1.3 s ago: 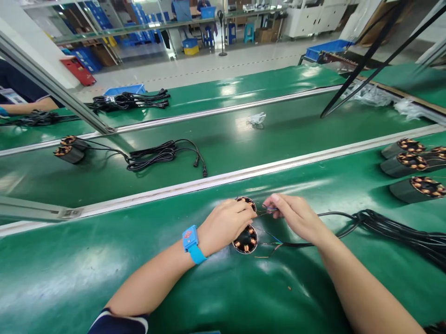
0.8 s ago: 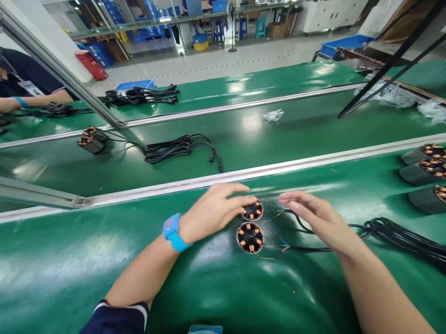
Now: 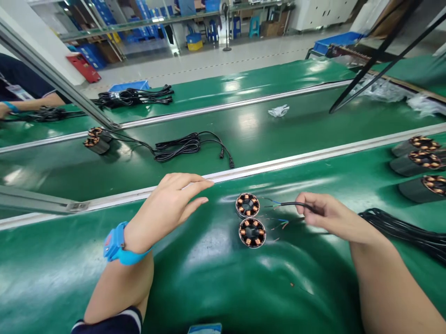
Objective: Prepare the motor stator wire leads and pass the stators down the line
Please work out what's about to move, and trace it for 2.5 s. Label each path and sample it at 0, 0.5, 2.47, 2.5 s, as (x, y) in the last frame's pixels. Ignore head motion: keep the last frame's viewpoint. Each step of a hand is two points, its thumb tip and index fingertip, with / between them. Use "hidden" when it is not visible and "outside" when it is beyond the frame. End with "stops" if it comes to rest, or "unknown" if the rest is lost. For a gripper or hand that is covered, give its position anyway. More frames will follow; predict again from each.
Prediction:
copper-wound motor stator: (247, 205) (261, 201) hidden hidden
copper-wound motor stator: (252, 233) (269, 229) hidden hidden
bundle of black power cables: (397, 229) outside outside outside
left hand: (205, 199)/(210, 186) (209, 206)/(213, 187) (228, 229)/(233, 210) (229, 230)/(235, 211)
right hand: (298, 215)/(300, 216) (317, 177)/(314, 191) outside outside

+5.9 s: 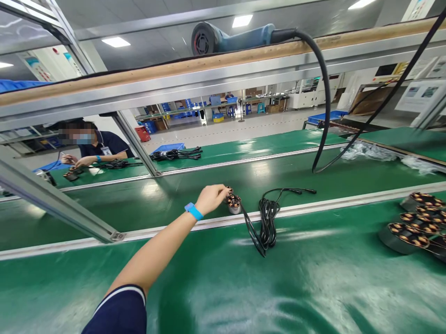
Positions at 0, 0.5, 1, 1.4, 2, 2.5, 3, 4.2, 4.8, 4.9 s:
copper-wound motor stator: (229, 196) (236, 192) (204, 229) (177, 261) (244, 259) (278, 258) (279, 257) (279, 257) (278, 254) (275, 251)
copper-wound motor stator: (235, 204) (241, 203) (207, 250) (166, 292) (240, 290) (281, 292) (282, 289) (281, 288) stops
bundle of black power cables: (268, 221) (269, 221) (270, 221) (267, 216) (348, 262) outside outside (405, 282) stops
left hand: (235, 193)/(233, 200) (244, 211)/(240, 205) (207, 263)/(202, 258) (166, 316)/(159, 311) (238, 317)/(231, 302) (284, 325)/(273, 292) (287, 315)/(294, 306) (288, 310)/(294, 312) (283, 267)/(284, 262) (283, 267)/(284, 260)

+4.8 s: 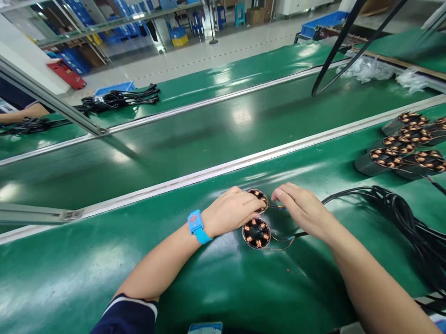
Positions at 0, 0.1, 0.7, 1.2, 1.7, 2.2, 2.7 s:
bundle of black power cables: (404, 223) (404, 223) (404, 223) (404, 223) (404, 223) (404, 223) (386, 204)
left hand: (262, 215)/(262, 208) (262, 214)/(263, 206) (260, 212)/(265, 210) (263, 221)/(263, 216) (269, 256)/(260, 248) (262, 246)/(256, 236) (243, 223)/(238, 219)
right hand: (275, 192)/(272, 205) (276, 192)/(275, 207) (278, 190)/(277, 199) (298, 198)/(292, 201) (280, 227)/(284, 232) (282, 230)/(275, 223) (305, 217)/(302, 213)

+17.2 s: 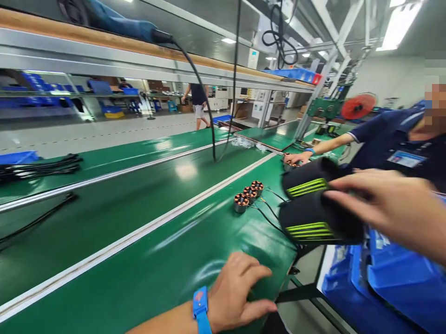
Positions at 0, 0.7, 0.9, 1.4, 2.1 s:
copper-wound motor stator: (240, 202) (240, 203) (242, 203) (219, 221) (225, 233)
black motor housing with green stripes: hidden (217, 225) (219, 231) (222, 235) (227, 236)
left hand: (274, 310)/(267, 272) (227, 243)/(212, 210) (228, 254)/(217, 217) (234, 254)/(223, 216) (236, 256)/(222, 216)

